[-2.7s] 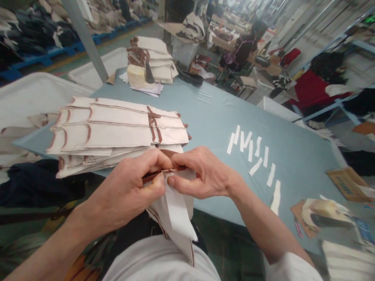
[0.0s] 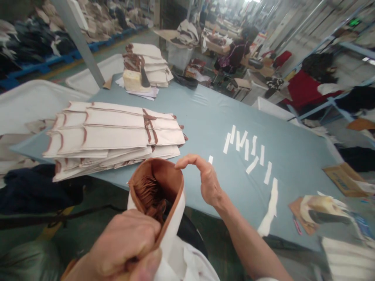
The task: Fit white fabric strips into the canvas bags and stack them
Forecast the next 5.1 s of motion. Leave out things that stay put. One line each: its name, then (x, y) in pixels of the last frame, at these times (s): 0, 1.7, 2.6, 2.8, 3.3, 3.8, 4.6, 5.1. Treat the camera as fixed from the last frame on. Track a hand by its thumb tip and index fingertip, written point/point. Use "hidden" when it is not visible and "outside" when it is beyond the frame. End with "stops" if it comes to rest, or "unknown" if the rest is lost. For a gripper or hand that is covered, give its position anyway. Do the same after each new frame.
cream canvas bag with brown lining: (158, 201) (175, 209) (171, 197) (161, 202) (150, 208) (157, 208) (172, 197) (174, 191)
white fabric strip: (210, 160) (210, 160) (210, 160) (210, 160) (210, 160) (210, 160) (210, 160) (223, 159)
right hand: (207, 171)/(179, 171) (215, 200)/(208, 209) (178, 182)/(179, 175) (161, 197)/(166, 200) (154, 206)/(157, 212) (160, 206)/(165, 210) (204, 187)/(206, 182) (206, 185)/(207, 180)

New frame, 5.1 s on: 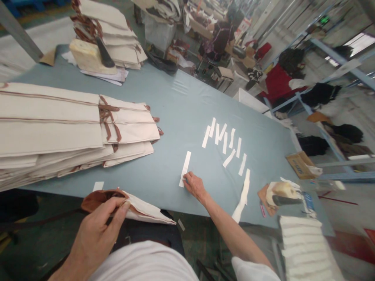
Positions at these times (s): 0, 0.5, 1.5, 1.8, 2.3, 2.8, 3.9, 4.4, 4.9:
cream canvas bag with brown lining: (132, 207) (128, 205) (93, 233) (60, 228) (86, 217) (126, 226) (78, 203) (92, 214) (92, 214)
white fabric strip: (185, 169) (186, 166) (37, 192) (25, 203) (71, 189) (98, 203) (55, 205) (58, 180) (73, 199)
left hand: (128, 204)/(128, 208) (122, 196)/(125, 196) (84, 215)/(91, 226) (81, 208)/(87, 210) (88, 200)/(93, 214) (110, 204)/(143, 176) (114, 210)/(121, 228) (102, 199)/(115, 195) (108, 197)/(110, 191)
right hand: (182, 183)/(184, 177) (180, 182)/(182, 176) (86, 174)/(100, 185) (79, 184)/(88, 191) (107, 176)/(120, 185) (139, 195)/(148, 206) (87, 205)/(97, 214) (103, 176)/(119, 197) (91, 193)/(117, 204)

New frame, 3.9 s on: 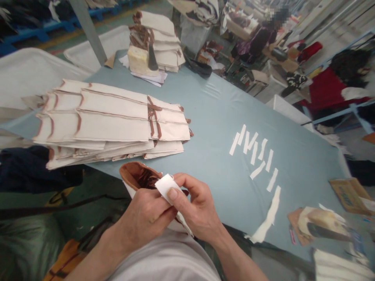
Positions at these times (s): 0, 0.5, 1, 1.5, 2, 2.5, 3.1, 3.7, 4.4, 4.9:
cream canvas bag with brown lining: (146, 186) (156, 197) (161, 197) (163, 202) (150, 194) (147, 189) (144, 184) (142, 185) (140, 190) (139, 192)
white fabric strip: (167, 187) (180, 173) (182, 190) (169, 178) (167, 180) (167, 180) (159, 183) (157, 181) (154, 185) (155, 187)
left hand: (176, 199)/(175, 215) (164, 186)/(170, 185) (170, 186)/(167, 181) (168, 180)/(161, 184) (134, 165)/(145, 173) (139, 164)/(145, 183) unknown
right hand: (165, 190)/(168, 199) (184, 169)/(183, 188) (166, 181)/(177, 194) (167, 175)/(166, 179) (168, 177)/(169, 188) (168, 178)/(169, 182) (160, 176)/(165, 188) (155, 176)/(162, 184) (152, 181)/(159, 189) (151, 183)/(160, 191)

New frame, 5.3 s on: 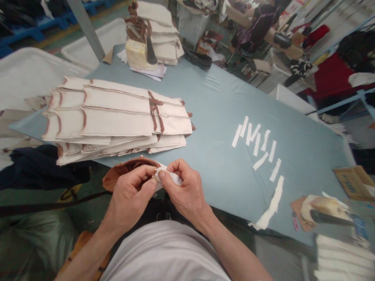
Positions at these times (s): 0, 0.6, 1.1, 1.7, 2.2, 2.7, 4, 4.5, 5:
cream canvas bag with brown lining: (144, 176) (144, 174) (146, 174) (149, 176) (159, 183) (166, 196) (174, 193) (185, 195) (194, 193)
white fabric strip: (164, 175) (164, 176) (168, 190) (168, 188) (175, 210) (176, 222) (179, 255) (180, 265) (184, 255)
left hand: (158, 176)/(160, 180) (154, 177)/(162, 180) (154, 179)/(164, 183) (156, 172)/(163, 179) (160, 174)/(170, 184) (160, 181)/(165, 183) (174, 209)/(152, 224) (179, 204)/(158, 232) (187, 204)/(161, 222)
right hand: (159, 172)/(167, 178) (159, 172)/(167, 182) (158, 172)/(169, 184) (161, 169)/(167, 176) (166, 171)/(169, 158) (168, 183)/(185, 184) (185, 209)/(182, 215) (179, 218)/(191, 218) (187, 210)/(193, 215)

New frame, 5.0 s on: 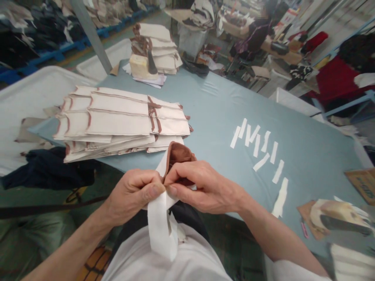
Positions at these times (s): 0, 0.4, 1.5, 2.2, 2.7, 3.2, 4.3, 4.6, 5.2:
cream canvas bag with brown lining: (175, 176) (164, 175) hidden hidden hidden hidden hidden hidden hidden
white fabric strip: (160, 226) (166, 233) hidden hidden hidden hidden hidden hidden hidden
cream canvas bag with brown trim: (119, 116) (119, 116) (119, 116) (120, 117) (131, 127) (152, 153) (160, 171) (159, 165) (158, 178)
left hand: (165, 182)/(144, 202) (166, 209)/(143, 215) unknown
right hand: (167, 189)/(172, 195) (172, 196)/(176, 207) unknown

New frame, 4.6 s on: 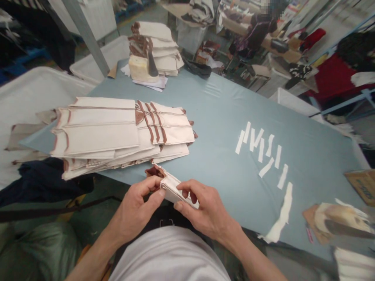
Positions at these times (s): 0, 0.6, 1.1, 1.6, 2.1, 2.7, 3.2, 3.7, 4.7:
cream canvas bag with brown trim: (173, 189) (178, 211) (174, 210) (172, 208) (164, 202) (168, 209) (172, 213) (173, 215) (166, 201)
left hand: (165, 189)/(169, 196) (166, 207)/(170, 219) (166, 207)/(162, 221) (162, 209)/(161, 218) (161, 209)/(164, 223) (160, 211)/(162, 232) (163, 222)/(160, 241) (171, 225)/(163, 244) (170, 210)/(169, 224)
right hand: (176, 200)/(177, 195) (167, 212)/(178, 205) (157, 214)/(174, 209) (163, 207)/(172, 209) (166, 203)/(174, 209) (170, 207)/(171, 213) (174, 221)/(175, 230) (174, 226)/(176, 233) (169, 213)/(172, 211)

